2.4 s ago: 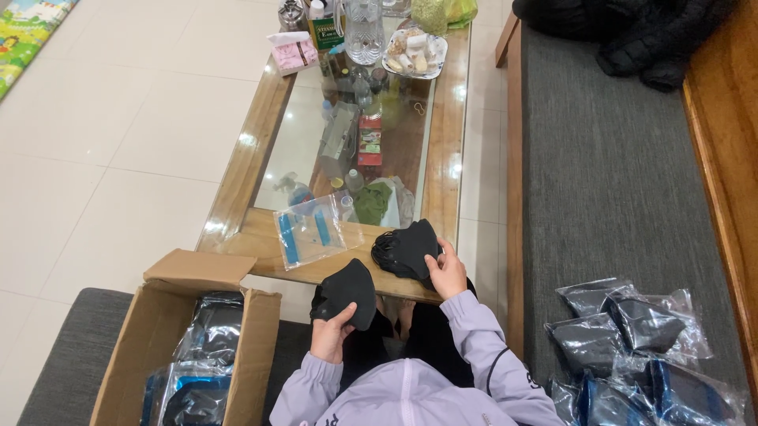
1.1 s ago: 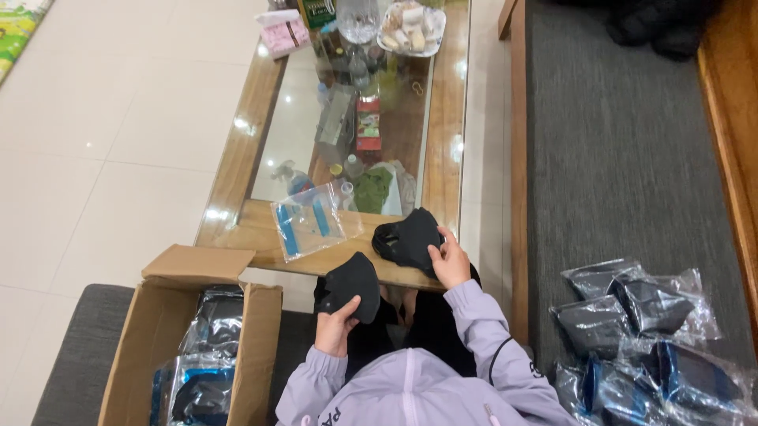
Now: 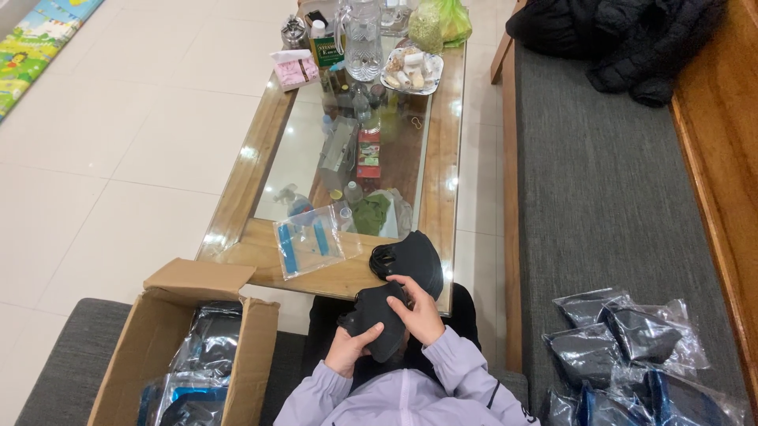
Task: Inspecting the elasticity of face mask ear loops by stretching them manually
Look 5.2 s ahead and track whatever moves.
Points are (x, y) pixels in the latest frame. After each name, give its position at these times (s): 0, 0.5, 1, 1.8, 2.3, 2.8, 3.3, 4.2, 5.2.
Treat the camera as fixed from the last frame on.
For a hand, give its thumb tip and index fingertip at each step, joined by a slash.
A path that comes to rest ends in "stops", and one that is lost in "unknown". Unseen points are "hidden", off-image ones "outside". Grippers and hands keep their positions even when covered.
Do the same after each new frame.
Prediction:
black face mask: (379, 317) (370, 311) (364, 298) (407, 256) (410, 259) (411, 261) (417, 261) (417, 261) hidden
black face mask: hidden hidden hidden (344, 303) (346, 304) (353, 301) (372, 313) (361, 308) (411, 259)
left hand: (382, 326)/(378, 315) (374, 319)/(370, 311) (375, 324)/(368, 312) (359, 314)/(346, 308) (355, 319)/(347, 307) (361, 317)/(356, 307) (379, 328)/(373, 313) (370, 316)/(364, 310) (362, 327)/(352, 313)
right hand: (391, 298)/(387, 281) (381, 304)/(383, 292) (384, 306)/(384, 305) (420, 272)/(425, 258) (428, 274)/(436, 255) (427, 275)/(433, 256) (384, 297)/(383, 278) (381, 313)/(380, 304) (427, 272)/(437, 258)

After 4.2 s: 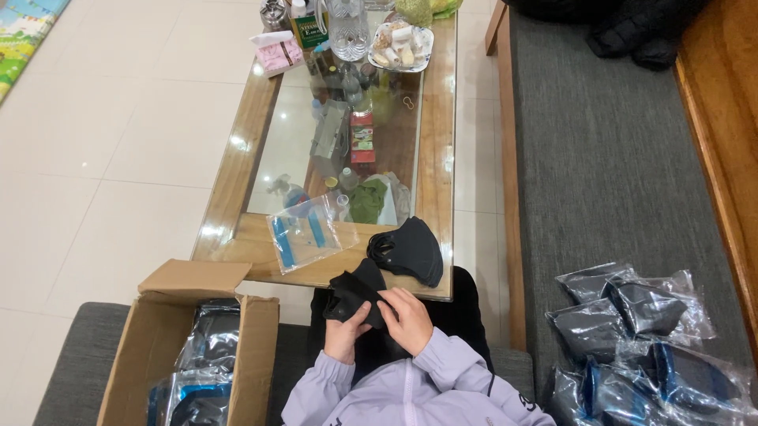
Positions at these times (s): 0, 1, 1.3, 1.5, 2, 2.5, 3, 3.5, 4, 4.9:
black face mask: (359, 297) (408, 244) (405, 243) (405, 244) (407, 245) (414, 245) (414, 245) (414, 245) (414, 245) hidden
black face mask: hidden (353, 301) (352, 311) (363, 316) (373, 322) (381, 328) (373, 309) (361, 296) (366, 298) (412, 245)
left hand: (369, 305)/(362, 299) (362, 315)/(351, 303) (360, 326)/(357, 311) (368, 329)/(366, 314) (377, 336)/(374, 321) (389, 336)/(379, 321) (387, 310)/(383, 299) (370, 302)/(368, 296) (377, 309)/(370, 297) (365, 313)/(358, 293)
right hand: (379, 302)/(377, 293) (425, 256)/(434, 242) (421, 258)/(428, 239) (421, 257)/(421, 242) (418, 266)/(421, 248) (393, 318)/(389, 300) (389, 299)/(383, 293) (378, 312)/(376, 299) (388, 303)/(386, 296) (429, 261)/(436, 244)

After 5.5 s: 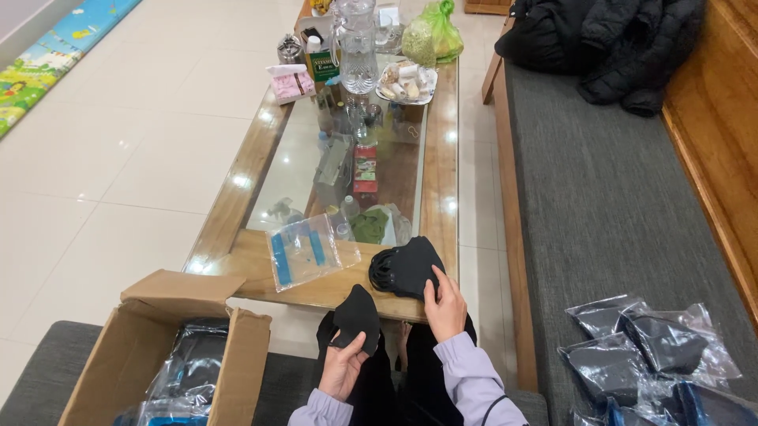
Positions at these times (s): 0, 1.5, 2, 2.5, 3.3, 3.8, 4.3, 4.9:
stack of black face masks: (403, 270) (403, 270) (403, 270) (403, 270) (413, 279) stops
black face mask: (356, 318) (359, 331) (413, 260) (414, 266) hidden hidden hidden hidden
left hand: (362, 334)/(355, 314) (370, 336)/(373, 334) (371, 336)/(373, 326) (369, 333)/(372, 327) (390, 286)/(385, 264) (411, 284)/(411, 256) (415, 289)/(416, 258) (412, 291)/(419, 256)
right hand: (429, 282)/(433, 266) (379, 331)/(377, 326) (428, 270)/(432, 263) (435, 273)/(445, 255) (414, 289)/(437, 269) (417, 288)/(431, 261) (424, 292)/(429, 268) (430, 294)/(433, 267)

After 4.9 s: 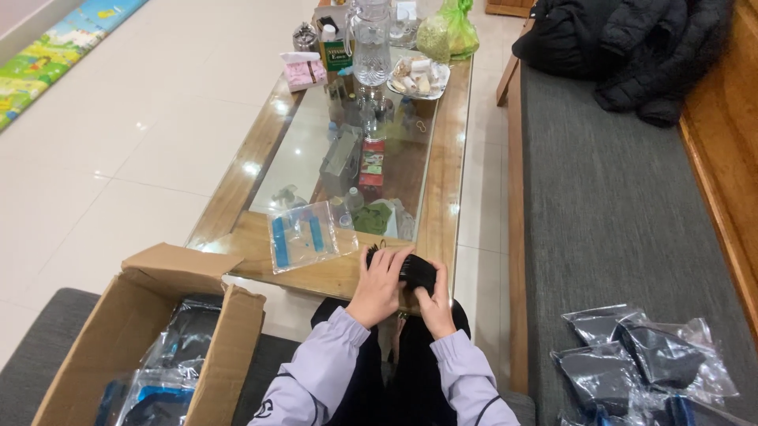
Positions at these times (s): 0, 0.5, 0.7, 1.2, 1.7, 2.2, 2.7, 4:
stack of black face masks: (407, 270) (406, 271) (406, 269) (408, 274) (403, 274) (406, 278) (401, 281) (395, 288)
left hand: (401, 283)/(411, 247) (401, 283)/(410, 244) (401, 284)/(410, 244) (396, 289)/(409, 244) (388, 291)/(410, 247) (385, 290)/(414, 248) (397, 278)/(363, 245) (375, 268)/(388, 261)
right hand: (420, 287)/(425, 261) (416, 287)/(419, 266) (416, 287)/(420, 263) (415, 295)/(432, 254) (412, 289)/(418, 266) (413, 290)/(420, 266) (407, 297)/(413, 271) (400, 300)/(406, 272)

